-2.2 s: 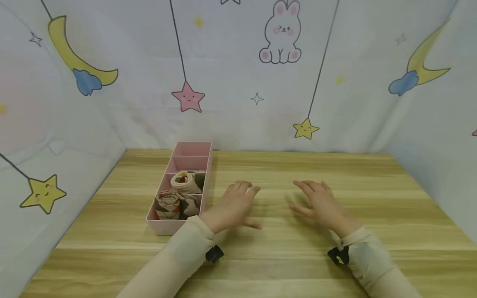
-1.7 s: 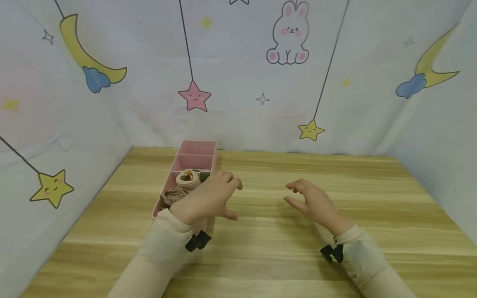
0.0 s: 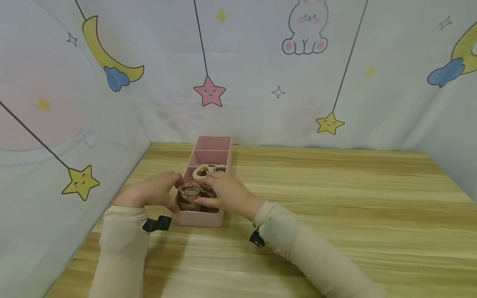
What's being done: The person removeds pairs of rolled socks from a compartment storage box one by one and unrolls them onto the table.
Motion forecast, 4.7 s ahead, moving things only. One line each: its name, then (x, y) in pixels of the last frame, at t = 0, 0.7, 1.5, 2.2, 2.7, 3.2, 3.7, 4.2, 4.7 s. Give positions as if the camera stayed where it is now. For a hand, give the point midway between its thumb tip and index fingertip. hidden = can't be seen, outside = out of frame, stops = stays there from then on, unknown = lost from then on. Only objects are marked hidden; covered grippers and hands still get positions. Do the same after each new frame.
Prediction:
beige argyle sock: (192, 197) (192, 194) (198, 187) (211, 174) (231, 179) (245, 196) (257, 201) (264, 198) (271, 198)
left hand: (180, 200) (181, 200) (180, 199) (185, 194) (202, 186) (224, 191) (243, 202) (256, 201) (257, 197)
right hand: (195, 192) (190, 192) (193, 186) (205, 174) (229, 178) (246, 190) (260, 193) (267, 190) (268, 191)

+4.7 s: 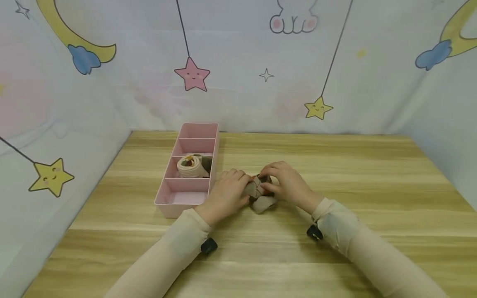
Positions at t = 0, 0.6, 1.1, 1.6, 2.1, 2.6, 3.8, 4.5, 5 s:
left hand: (245, 187) (240, 183) (241, 193) (246, 207) (247, 210) (246, 210) (246, 211) (246, 213) (246, 216)
right hand: (256, 180) (255, 191) (253, 192) (254, 188) (251, 182) (249, 174) (252, 171) (253, 169) (254, 161)

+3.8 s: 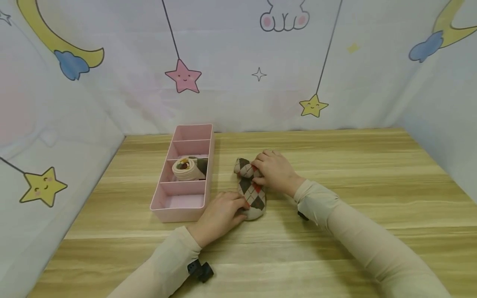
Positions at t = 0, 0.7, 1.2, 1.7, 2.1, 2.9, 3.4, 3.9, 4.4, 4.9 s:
right hand: (249, 171) (249, 168) (250, 161) (252, 159) (250, 161) (256, 154) (258, 150) (259, 148) (258, 148) (255, 151)

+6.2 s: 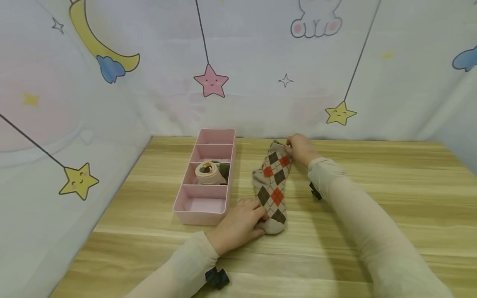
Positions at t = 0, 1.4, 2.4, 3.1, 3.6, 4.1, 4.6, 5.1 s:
beige argyle sock: (272, 185) (299, 180) (305, 194) (306, 198) (306, 210) stops
left hand: (260, 225) (289, 215) (297, 232) (294, 235) (284, 221) (252, 205) (210, 193) (190, 197)
right hand: (281, 148) (305, 140) (309, 153) (309, 157) (309, 151) (296, 145) (269, 145) (242, 151)

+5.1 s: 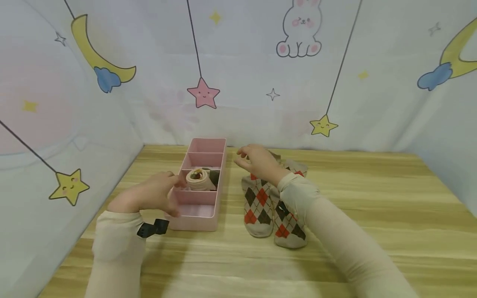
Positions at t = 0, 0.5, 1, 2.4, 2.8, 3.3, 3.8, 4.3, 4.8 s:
rolled cream socks with green toe and maroon heel: (201, 180) (203, 178) (200, 178) (201, 169) (209, 166) (231, 168) (259, 175) (285, 188) (304, 198)
left hand: (181, 201) (180, 204) (180, 204) (185, 198) (193, 187) (204, 180) (226, 183) (251, 191) (276, 199)
right hand: (232, 158) (203, 171) (198, 177) (199, 162) (207, 159) (229, 160) (256, 166) (281, 180) (300, 189)

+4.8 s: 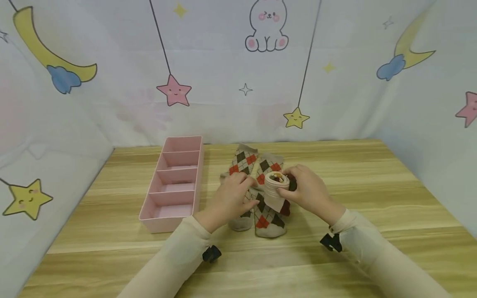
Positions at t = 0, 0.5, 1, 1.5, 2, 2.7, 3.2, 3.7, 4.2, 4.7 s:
rolled cream socks with green toe and maroon heel: (278, 190) (293, 198) (299, 196) (303, 193) (304, 192) (302, 199) (300, 202) stops
left hand: (253, 194) (270, 196) (286, 200) (293, 194) (293, 189) (292, 193) (292, 193) (290, 191) (280, 200) (284, 219)
right hand: (275, 182) (290, 189) (299, 189) (304, 185) (301, 184) (302, 192) (302, 196) (298, 197) stops

